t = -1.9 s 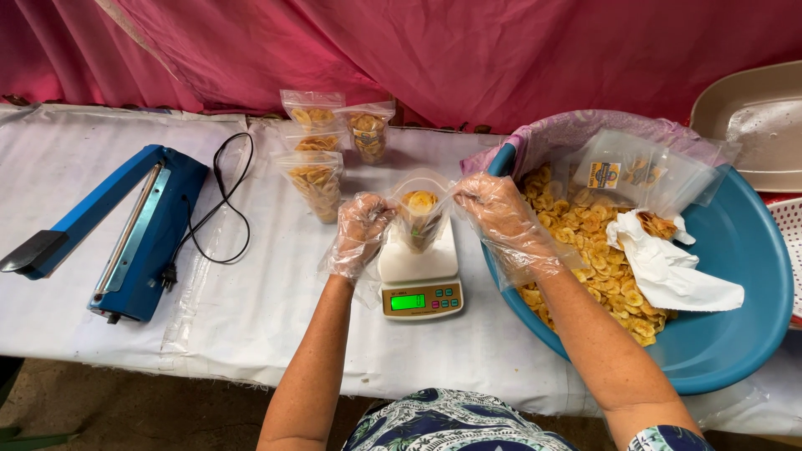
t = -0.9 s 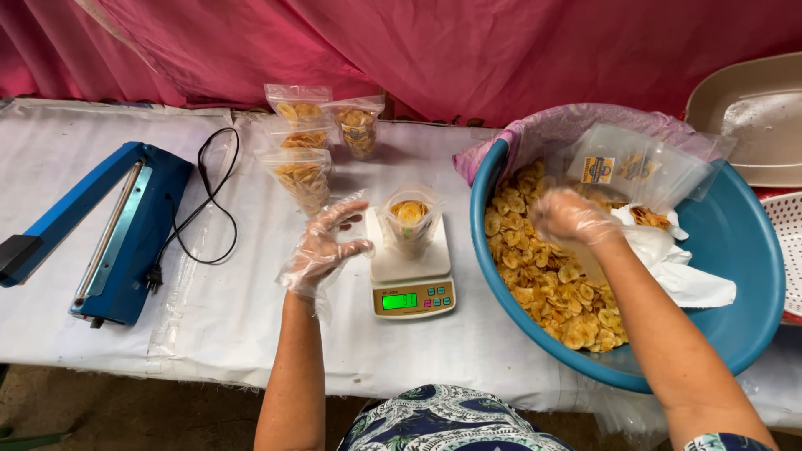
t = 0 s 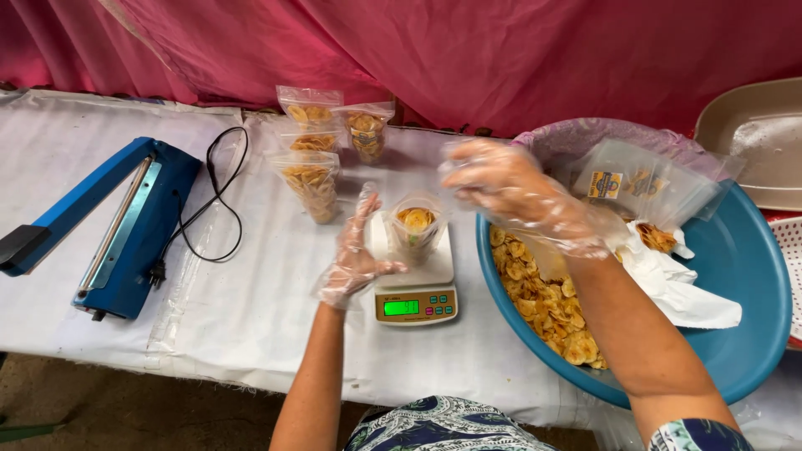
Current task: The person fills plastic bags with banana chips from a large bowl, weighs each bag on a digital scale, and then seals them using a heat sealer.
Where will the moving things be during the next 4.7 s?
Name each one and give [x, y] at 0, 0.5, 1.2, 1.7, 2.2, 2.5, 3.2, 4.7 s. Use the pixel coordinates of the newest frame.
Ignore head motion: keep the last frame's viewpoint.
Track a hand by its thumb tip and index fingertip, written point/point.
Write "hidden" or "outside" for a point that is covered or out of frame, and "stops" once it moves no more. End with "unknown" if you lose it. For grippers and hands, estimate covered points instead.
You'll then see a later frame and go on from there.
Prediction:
left hand: [411, 271]/[375, 194] [433, 251]/[396, 179] [376, 261]/[355, 202] [373, 251]/[354, 208] [416, 262]/[392, 197] [438, 247]/[412, 186] [429, 240]/[408, 187] [388, 242]/[368, 188]
right hand: [457, 192]/[451, 183] [419, 217]/[404, 202] [700, 198]/[704, 198] [526, 229]/[529, 210] [460, 189]/[454, 181] [431, 207]/[421, 207] [428, 230]/[410, 211] [547, 189]/[542, 185]

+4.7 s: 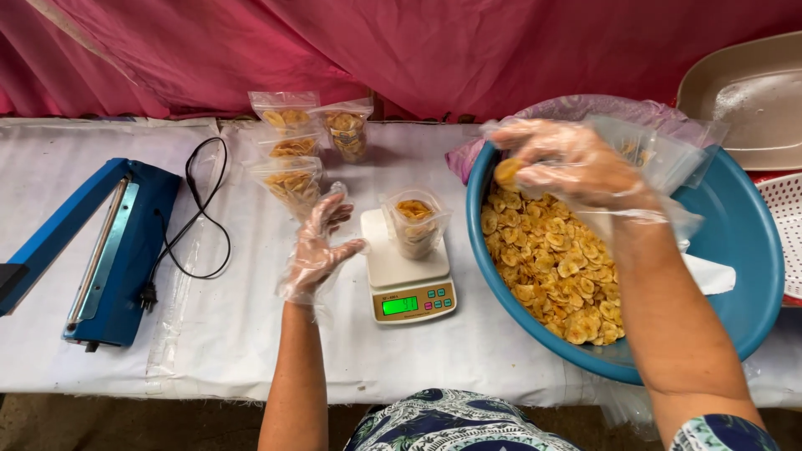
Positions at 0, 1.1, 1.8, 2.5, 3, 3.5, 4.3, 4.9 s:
left hand: [368, 246]/[342, 194] [343, 243]/[332, 222] [376, 261]/[357, 210] [346, 272]/[336, 241] [351, 275]/[342, 247] [334, 260]/[328, 239] [326, 212]/[325, 241] [335, 219]/[326, 242]
right hand: [518, 181]/[513, 176] [599, 226]/[580, 217] [522, 193]/[528, 194] [512, 227]/[516, 234] [411, 201]/[419, 199] [528, 186]/[521, 183] [526, 212]/[525, 213] [518, 213]/[522, 220]

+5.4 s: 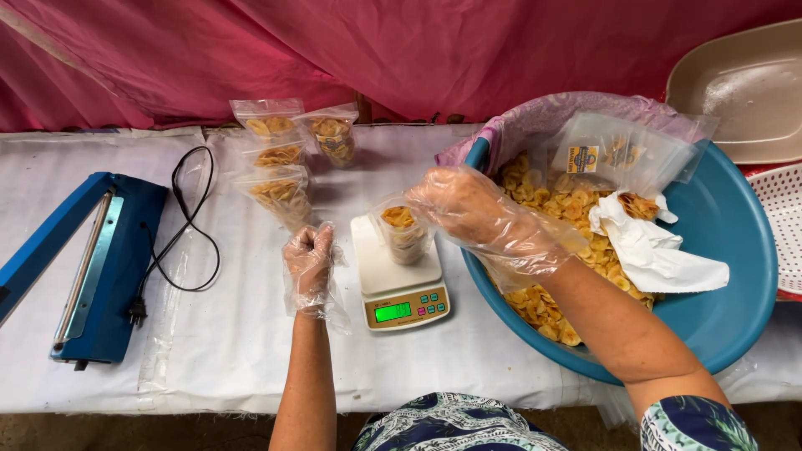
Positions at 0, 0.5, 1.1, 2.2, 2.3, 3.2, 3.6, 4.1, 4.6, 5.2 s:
clear zip bag of banana chips: [401, 231] [401, 231] [401, 231] [459, 363] [459, 360] [463, 355] [462, 354] [455, 352] [465, 355] [462, 350]
left hand: [330, 226]/[321, 250] [315, 219]/[327, 229] [347, 233]/[334, 217] [471, 398]/[471, 342] [471, 389]/[466, 341] [467, 355]/[457, 354] [452, 351]/[444, 345] [442, 343]/[447, 337] [463, 350]/[462, 342] [458, 348]/[452, 335]
right hand: [415, 207]/[416, 200] [504, 196]/[500, 187] [481, 225]/[476, 211] [473, 388]/[473, 338] [469, 380]/[470, 341] [479, 353]/[478, 346] [486, 348]/[483, 344] [471, 358]/[474, 342] [477, 346]/[479, 342] [474, 344]/[477, 338]

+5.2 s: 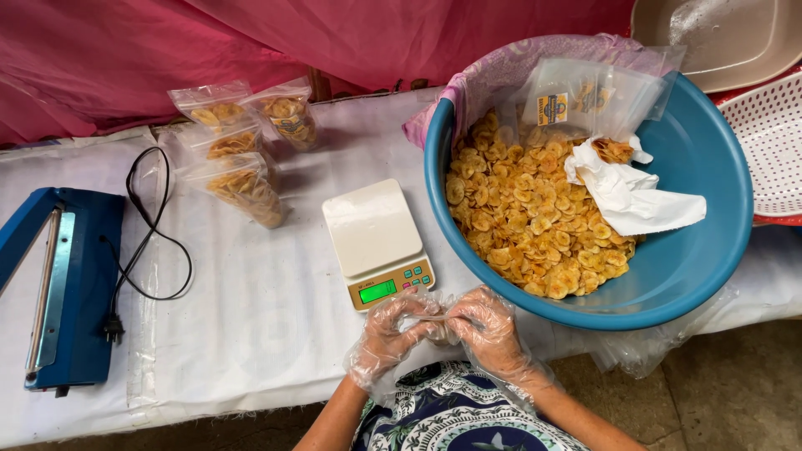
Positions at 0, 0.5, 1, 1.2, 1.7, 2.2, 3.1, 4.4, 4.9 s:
clear zip bag of banana chips: [441, 328] [436, 328] [440, 326] [440, 326] [439, 329] [440, 335] [439, 336] [450, 354] [459, 333]
left hand: [434, 329]/[427, 316] [428, 319]/[426, 320] [442, 322]/[440, 317] [443, 327]/[439, 321] [436, 323]/[432, 319] [439, 323]/[435, 320] [421, 319]/[420, 318] [409, 284]/[415, 288] [424, 297]/[423, 290]
right hand: [450, 323]/[452, 317] [447, 324]/[451, 318] [448, 321]/[450, 317] [447, 325]/[448, 318] [458, 328]/[459, 315] [456, 334]/[457, 323] [456, 326]/[459, 323] [495, 270]/[486, 273] [503, 250]/[497, 256]

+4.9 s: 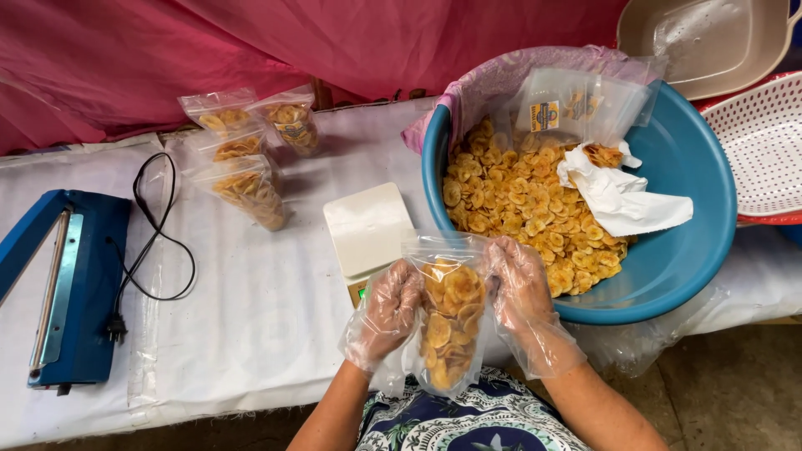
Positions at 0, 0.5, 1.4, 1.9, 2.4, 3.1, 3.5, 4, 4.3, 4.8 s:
clear zip bag of banana chips: [450, 316] [436, 309] [391, 315] [233, 249] [248, 214] [275, 205] stops
empty clear labeled zip bag: hidden hidden hidden hidden hidden [573, 109] [555, 97] [547, 189] [522, 214] [510, 219]
left hand: [418, 287]/[418, 281] [428, 340]/[419, 267] [431, 342]/[426, 293] [281, 275]/[267, 239] [276, 253]/[249, 220] [268, 318]/[251, 304] [341, 277]/[336, 255] [500, 203]/[497, 206] [528, 225]/[526, 227] [517, 227]/[522, 228]
right hand: [495, 244]/[489, 251] [489, 257]/[477, 264] [430, 299]/[418, 286] [454, 264]/[445, 223] [660, 183]/[668, 162] [493, 129]/[515, 108] [509, 95]/[505, 91] [646, 160]/[677, 124] [527, 236]/[522, 216] [523, 244]/[518, 218]

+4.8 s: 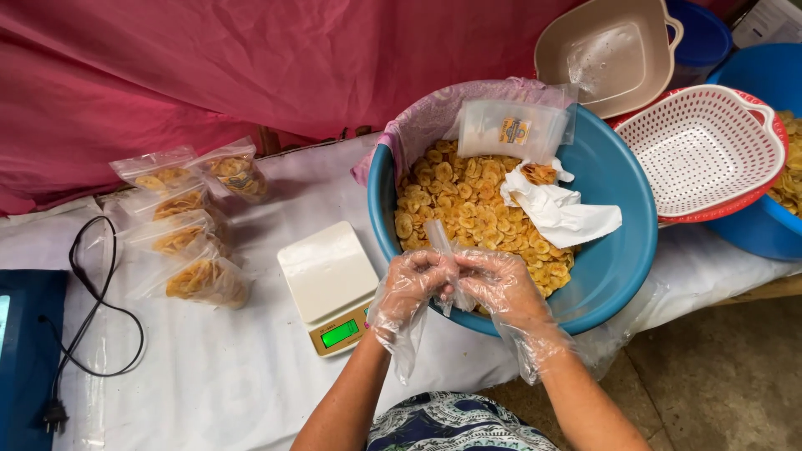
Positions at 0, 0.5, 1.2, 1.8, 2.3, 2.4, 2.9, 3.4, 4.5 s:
empty clear labeled zip bag: [445, 261] [447, 265] [446, 259] [433, 266] [450, 256] [443, 257] [441, 263] [447, 264] [447, 236]
left hand: [450, 269]/[457, 269] [453, 272]/[463, 270] [453, 278]/[453, 279] [411, 292]/[411, 296] [397, 299]/[398, 302] [402, 297]/[402, 302] [419, 293]/[409, 305] [424, 286]/[414, 301] [445, 272]/[446, 256]
right hand: [461, 283]/[454, 257] [466, 290]/[456, 265] [462, 292]/[452, 265] [424, 300]/[413, 282] [409, 310]/[396, 288] [411, 304]/[399, 286] [409, 288]/[411, 280] [419, 274]/[419, 268] [451, 253]/[445, 254]

